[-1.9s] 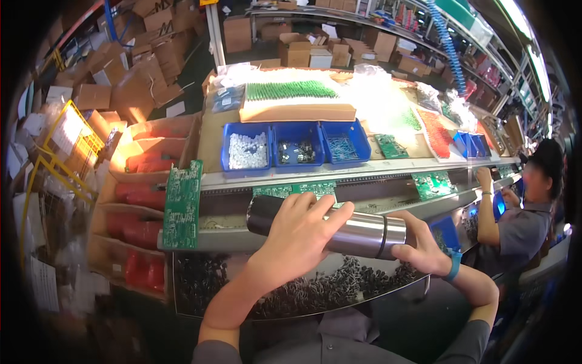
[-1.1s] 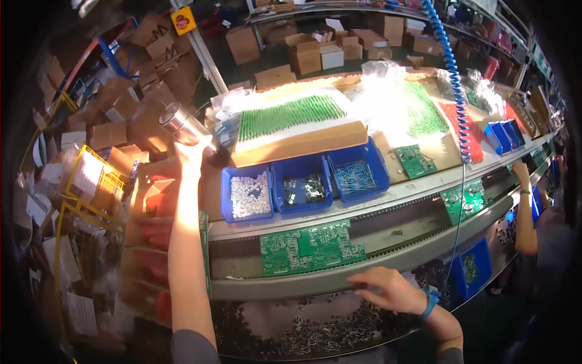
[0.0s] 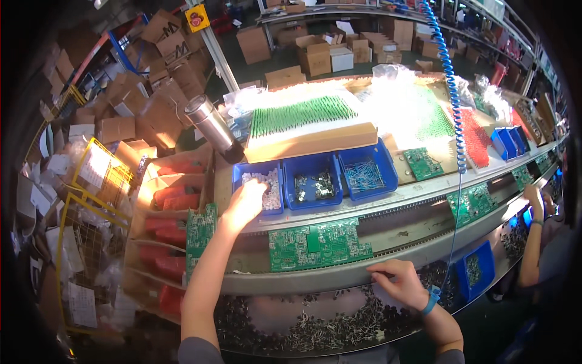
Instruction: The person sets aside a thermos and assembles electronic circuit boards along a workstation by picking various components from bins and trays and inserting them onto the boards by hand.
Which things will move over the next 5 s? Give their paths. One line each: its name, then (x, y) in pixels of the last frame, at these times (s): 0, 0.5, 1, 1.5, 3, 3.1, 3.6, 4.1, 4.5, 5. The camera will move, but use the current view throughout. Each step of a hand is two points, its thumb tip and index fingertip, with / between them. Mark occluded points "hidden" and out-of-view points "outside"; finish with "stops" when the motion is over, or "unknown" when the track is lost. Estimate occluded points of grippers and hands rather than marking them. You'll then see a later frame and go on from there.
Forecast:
left hand: (259, 197)/(263, 189) (261, 183)/(263, 180) (246, 202)/(248, 195) (270, 235)/(270, 231) (316, 274)/(314, 255) (317, 277)/(315, 258) (318, 276)/(316, 259) (322, 275)/(318, 261) (322, 274)/(320, 261) (309, 248)/(308, 241)
right hand: (373, 276)/(368, 268) (374, 273)/(370, 265) (365, 276)/(359, 268) (269, 196)/(272, 197) (332, 230)/(328, 228) (331, 230)/(328, 228) (332, 228)/(328, 223) (315, 185)/(310, 183) (319, 188)/(318, 186) (318, 250)/(315, 248)

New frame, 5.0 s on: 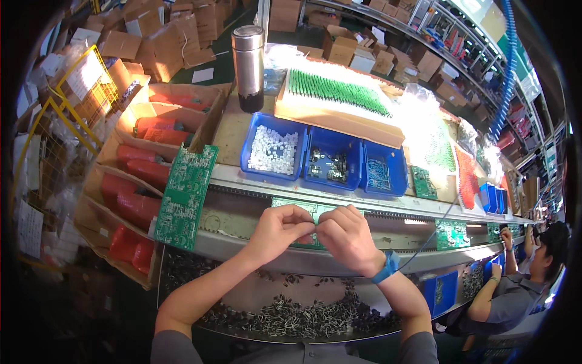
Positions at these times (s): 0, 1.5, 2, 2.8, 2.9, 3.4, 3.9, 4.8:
left hand: (311, 227)/(311, 220) (271, 206)/(272, 202) (271, 208)/(272, 203) (272, 210)/(274, 208) (271, 212)/(274, 206) (305, 265)/(307, 240) stops
right hand: (321, 232)/(322, 229) (344, 229)/(343, 225) (338, 234)/(337, 229) (338, 229)/(336, 225) (340, 225)/(337, 219) (337, 219)/(334, 214) (338, 218)/(335, 214) (368, 184)/(367, 180)

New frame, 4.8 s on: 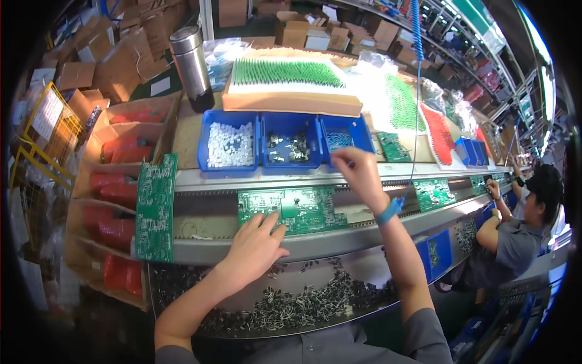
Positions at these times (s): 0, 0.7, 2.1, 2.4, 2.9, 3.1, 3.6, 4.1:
left hand: (284, 252)/(283, 225) (283, 251)/(284, 227) (242, 191)/(243, 183) (245, 191)/(245, 185) (246, 192)/(245, 186) (245, 191)/(244, 185) (244, 191)/(244, 187) (242, 193)/(241, 188)
right hand: (335, 159)/(332, 155) (346, 136)/(345, 134) (348, 147)/(345, 147) (352, 145)/(346, 144) (358, 146)/(353, 145) (359, 151)/(355, 149) (358, 164)/(356, 159) (351, 169)/(346, 156)

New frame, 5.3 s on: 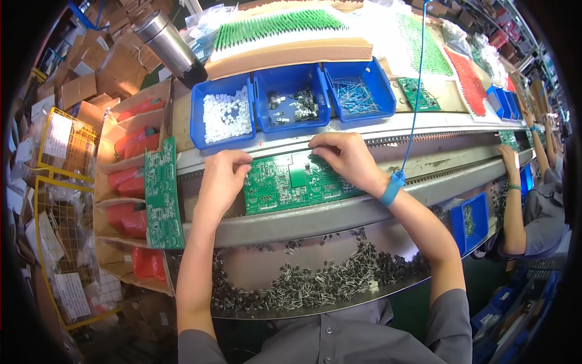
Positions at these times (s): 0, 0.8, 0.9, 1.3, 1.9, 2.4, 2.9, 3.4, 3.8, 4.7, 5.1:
left hand: (246, 166)/(247, 160) (298, 220)/(295, 198) (299, 220)/(296, 198) (295, 215)/(294, 196) (247, 46)/(250, 40) (245, 40)/(247, 38) (264, 82)/(263, 81) (302, 185)/(300, 183) stops
right hand: (316, 152)/(313, 145) (315, 159)/(311, 156) (316, 159)/(311, 156) (330, 56)/(327, 47) (315, 38)/(317, 35) (364, 125)/(363, 121) (375, 179)/(373, 175) (368, 192)/(360, 179) (332, 268)/(332, 264) (329, 269)/(329, 265) (326, 268)/(323, 264)

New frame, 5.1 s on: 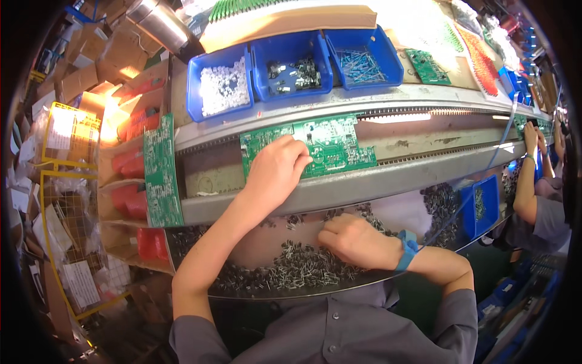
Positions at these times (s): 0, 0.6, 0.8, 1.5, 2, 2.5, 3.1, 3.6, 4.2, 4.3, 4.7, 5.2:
left hand: (308, 157)/(303, 153) (328, 256)/(330, 247) (330, 250)/(328, 245) (333, 242)/(336, 239) (337, 242)/(337, 237) (263, 168)/(265, 161) (257, 148)/(261, 134) (262, 149)/(266, 138) (324, 241)/(323, 236) (326, 244)/(325, 240) (331, 244)/(333, 240) (332, 247)/(337, 242)
right hand: (331, 245)/(327, 241) (364, 176)/(357, 170) (352, 149)/(346, 145) (342, 135)/(335, 132) (341, 135)/(337, 130) (345, 241)/(343, 237) (344, 239)/(342, 235) (344, 243)/(342, 237) (359, 185)/(352, 181) (354, 166)/(347, 162) (341, 133)/(334, 133) (339, 137)/(333, 131)

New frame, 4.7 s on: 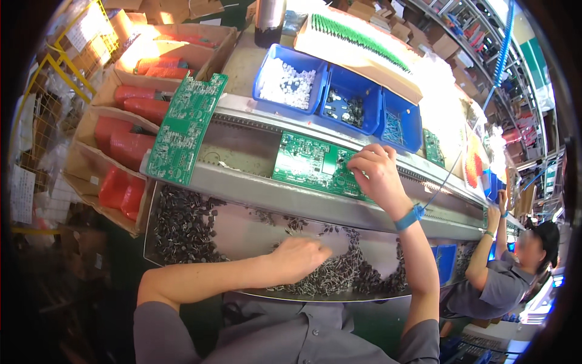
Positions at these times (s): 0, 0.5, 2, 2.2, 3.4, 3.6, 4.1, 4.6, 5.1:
left hand: (310, 261)/(313, 257) (313, 263)/(317, 260) (296, 160)/(299, 155) (234, 226)/(233, 221) (315, 176)/(318, 171) stops
right hand: (356, 170)/(352, 167) (352, 173)/(350, 166) (385, 283)/(386, 276) (389, 281)/(389, 274) (374, 197)/(373, 189) (373, 199)/(373, 190) (373, 199)/(373, 191) (373, 199)/(372, 191) (372, 202)/(368, 194)

